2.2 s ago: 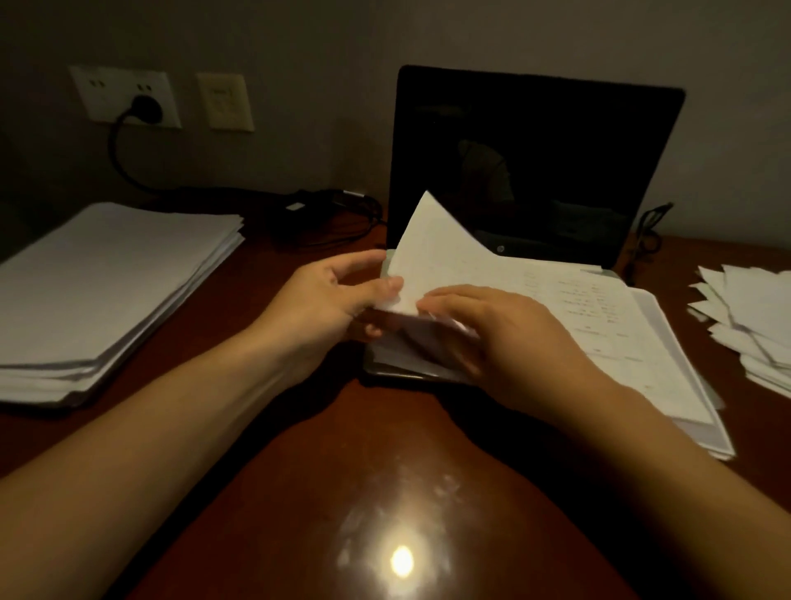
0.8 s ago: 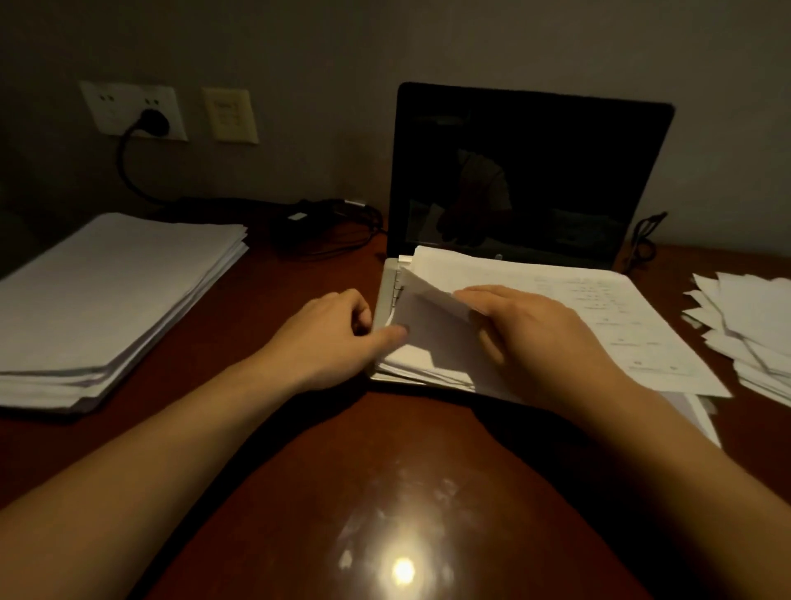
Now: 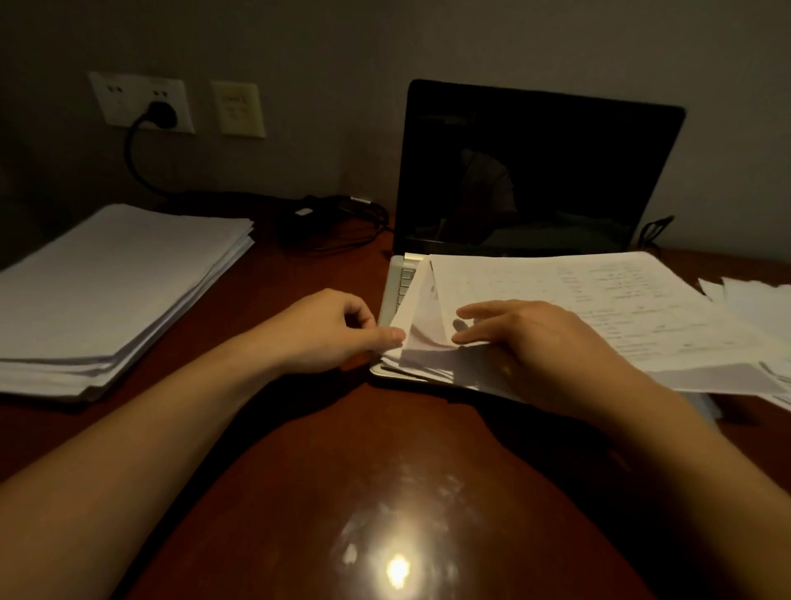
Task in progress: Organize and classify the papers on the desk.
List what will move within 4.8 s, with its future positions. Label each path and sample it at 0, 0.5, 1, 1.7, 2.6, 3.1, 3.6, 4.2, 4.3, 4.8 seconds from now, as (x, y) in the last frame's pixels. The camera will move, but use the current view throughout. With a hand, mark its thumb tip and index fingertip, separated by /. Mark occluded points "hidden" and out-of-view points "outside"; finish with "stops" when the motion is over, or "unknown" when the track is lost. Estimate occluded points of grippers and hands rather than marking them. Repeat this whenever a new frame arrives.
bundle of papers with printed table form: (581, 312) (580, 320) (573, 323) (587, 324) (572, 321) (565, 323) (577, 334) (507, 309) (505, 310) (507, 256)
left hand: (407, 329)/(376, 344) (396, 330)/(373, 344) (393, 285)/(392, 301) (399, 329)/(366, 353) (385, 299)/(374, 319) (342, 240)/(337, 276) (432, 270)/(445, 293) (409, 238)/(411, 217) (404, 231)/(407, 210) (419, 260)/(422, 224)
right hand: (481, 340)/(441, 330) (491, 331)/(442, 315) (453, 346)/(424, 307) (480, 340)/(447, 282) (476, 322)/(450, 289) (468, 325)/(440, 286) (433, 318)/(422, 294) (564, 269)/(595, 214) (562, 278)/(573, 239) (568, 256)/(563, 246)

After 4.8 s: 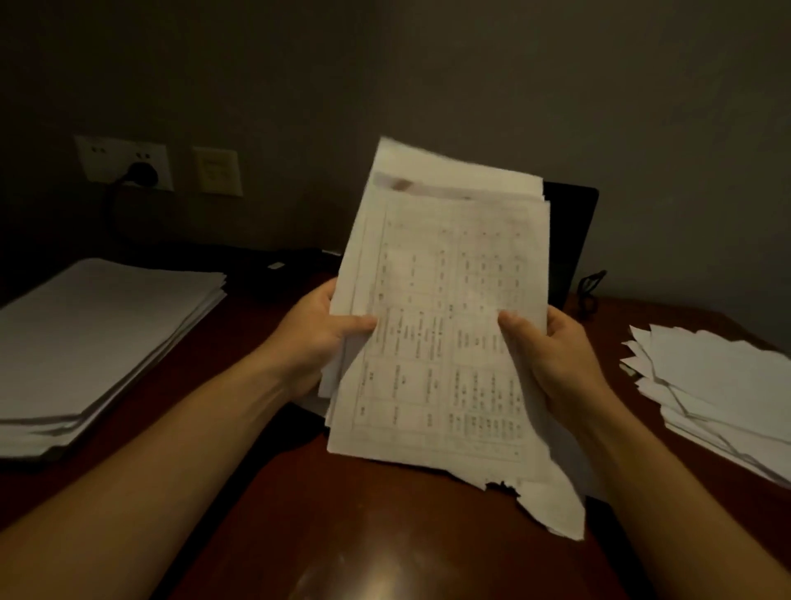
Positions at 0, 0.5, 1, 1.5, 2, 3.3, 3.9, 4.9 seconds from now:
bundle of papers with printed table form: (442, 322) (468, 224) (464, 250) (457, 257) (369, 287) (97, 348) (62, 345) (62, 345)
bundle of papers with printed paragraphs: (550, 501) (550, 501) (550, 501) (550, 501) (550, 501) (550, 501) (489, 401) (490, 385)
left hand: (376, 318)/(380, 286) (382, 253)/(372, 215) (380, 268)/(389, 251) (371, 276)/(388, 272) (278, 276)/(297, 272) outside (360, 339)/(335, 370) (362, 322)/(370, 352)
right hand: (504, 314)/(500, 305) (523, 289)/(533, 268) (523, 285)/(544, 260) (536, 290)/(532, 280) (453, 295)/(440, 279) (131, 337)/(154, 340) (323, 426)/(346, 360) (388, 393)/(384, 339)

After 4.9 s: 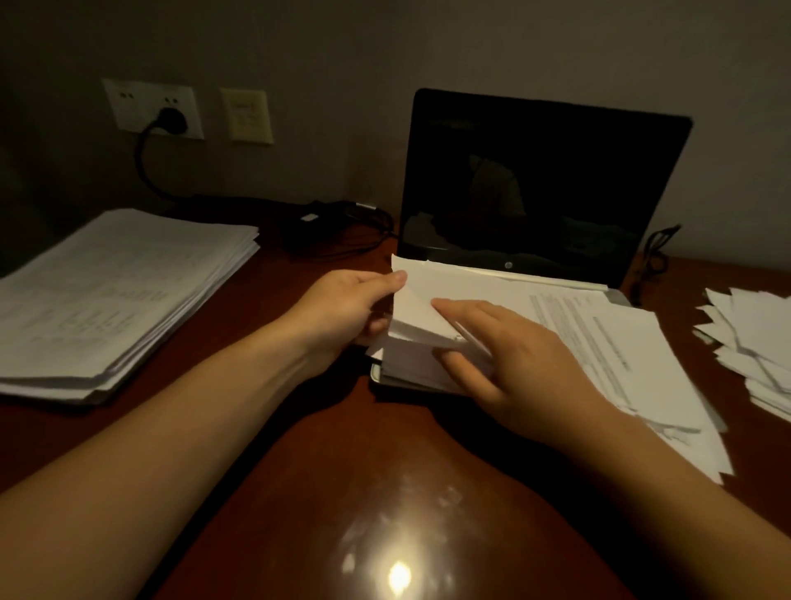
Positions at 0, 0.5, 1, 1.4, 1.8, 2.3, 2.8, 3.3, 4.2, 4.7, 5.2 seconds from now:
bundle of papers with printed paragraphs: (550, 346) (562, 345) (570, 351) (557, 349) (573, 349) (591, 350) (585, 340) (577, 342) (579, 343) (571, 337) (567, 332)
left hand: (406, 273)/(414, 307) (405, 258)/(420, 306) (407, 325)/(382, 341) (403, 279)/(401, 305) (401, 261)/(414, 299) (422, 330)/(376, 334) (386, 291)/(387, 301) (393, 265)/(378, 298) (416, 332)/(383, 341) (378, 267)/(382, 292) (359, 216)/(376, 238)
right hand: (436, 351)/(431, 292) (473, 331)/(460, 323) (472, 357)/(480, 344) (429, 393)/(428, 298) (461, 346)/(447, 283) (489, 323)/(470, 294) (467, 356)/(448, 340) (434, 378)/(432, 301) (491, 333)/(458, 285) (449, 358)/(441, 301) (465, 352)/(455, 315)

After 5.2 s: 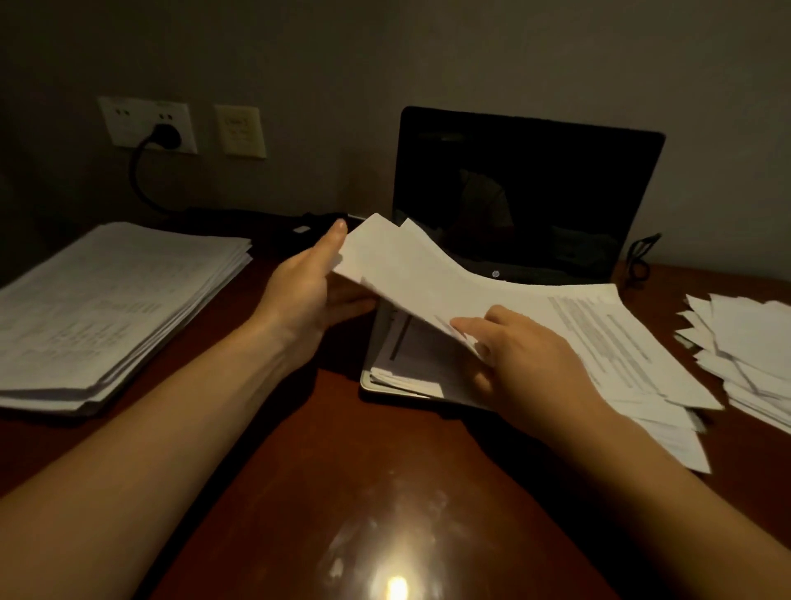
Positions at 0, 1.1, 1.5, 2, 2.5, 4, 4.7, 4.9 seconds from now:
bundle of papers with printed paragraphs: (538, 336) (452, 329) (453, 357) (462, 307) (477, 246) (501, 190) (507, 210) (506, 204)
left hand: (348, 228)/(365, 249) (375, 282)/(378, 268) (368, 270)/(373, 261) (388, 302)/(388, 262) (400, 273)/(401, 238) (401, 233)/(391, 183) (402, 241)/(407, 214) (403, 233)/(406, 211)
right hand: (452, 359)/(442, 322) (512, 312)/(534, 257) (513, 312)/(512, 281) (524, 300)/(523, 283) (548, 275)/(546, 253) (570, 253)/(600, 216) (569, 255)/(617, 198) (560, 258)/(601, 205)

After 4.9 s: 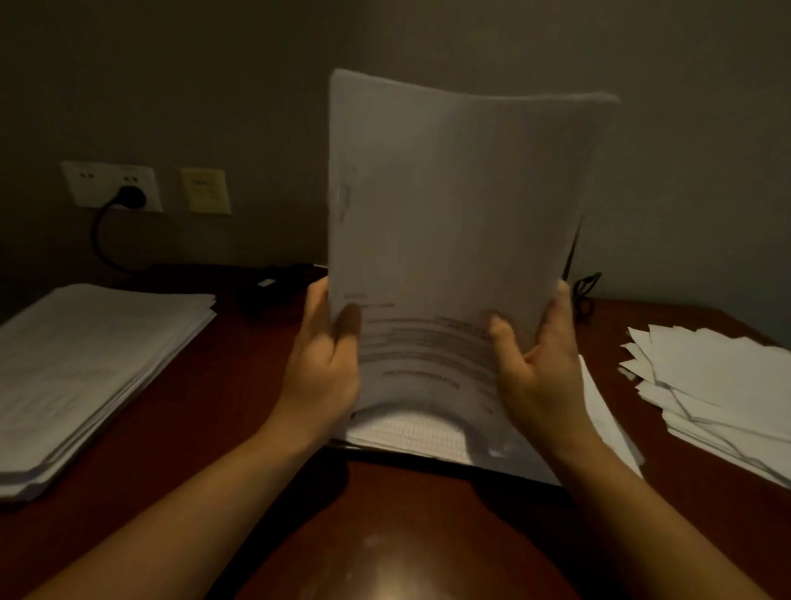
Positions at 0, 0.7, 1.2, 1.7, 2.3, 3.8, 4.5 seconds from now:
bundle of papers with printed paragraphs: (451, 260) (382, 326) (205, 329) (94, 370) (50, 371) stops
bundle of papers with dense spreadsheet: (470, 442) (470, 442) (470, 442) (470, 442) (470, 442) (485, 392) (470, 400)
left hand: (353, 296)/(355, 275) (277, 307)/(303, 315) (63, 309)/(82, 325) outside (222, 344)/(225, 348) (365, 394)/(336, 384) (338, 334)/(324, 367)
right hand: (496, 312)/(525, 266) (462, 332)/(459, 303) (256, 329)/(260, 302) (114, 364)/(162, 305) (258, 364)/(277, 368) (410, 385)/(407, 372) (351, 432)/(356, 358)

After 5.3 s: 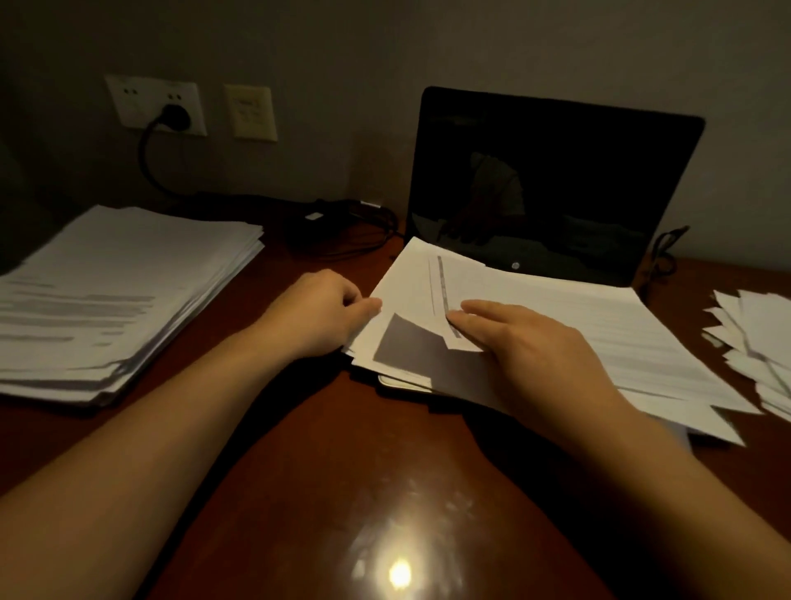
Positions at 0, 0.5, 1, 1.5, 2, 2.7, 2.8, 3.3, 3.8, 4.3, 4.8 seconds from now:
bundle of papers with dense spreadsheet: (575, 340) (563, 341) (560, 340) (574, 341) (566, 339) (586, 342) (582, 344) (500, 319) (481, 353) (482, 260) (537, 172)
left hand: (382, 299)/(357, 330) (378, 281)/(365, 310) (376, 259)/(367, 295) (373, 290)/(385, 295) (369, 276)/(362, 298) (484, 315)/(485, 287) (490, 333)/(484, 295) (406, 280)/(408, 265) (381, 235)/(399, 238) (419, 256)/(416, 224) (446, 226)/(437, 192)
right hand: (469, 339)/(438, 290) (448, 358)/(429, 302) (425, 359)/(426, 304) (479, 326)/(456, 270) (465, 332)/(447, 281) (471, 305)/(452, 308) (482, 291)/(448, 295) (538, 296)/(549, 245) (533, 303)/(538, 269) (555, 276)/(560, 243) (605, 236)/(647, 189)

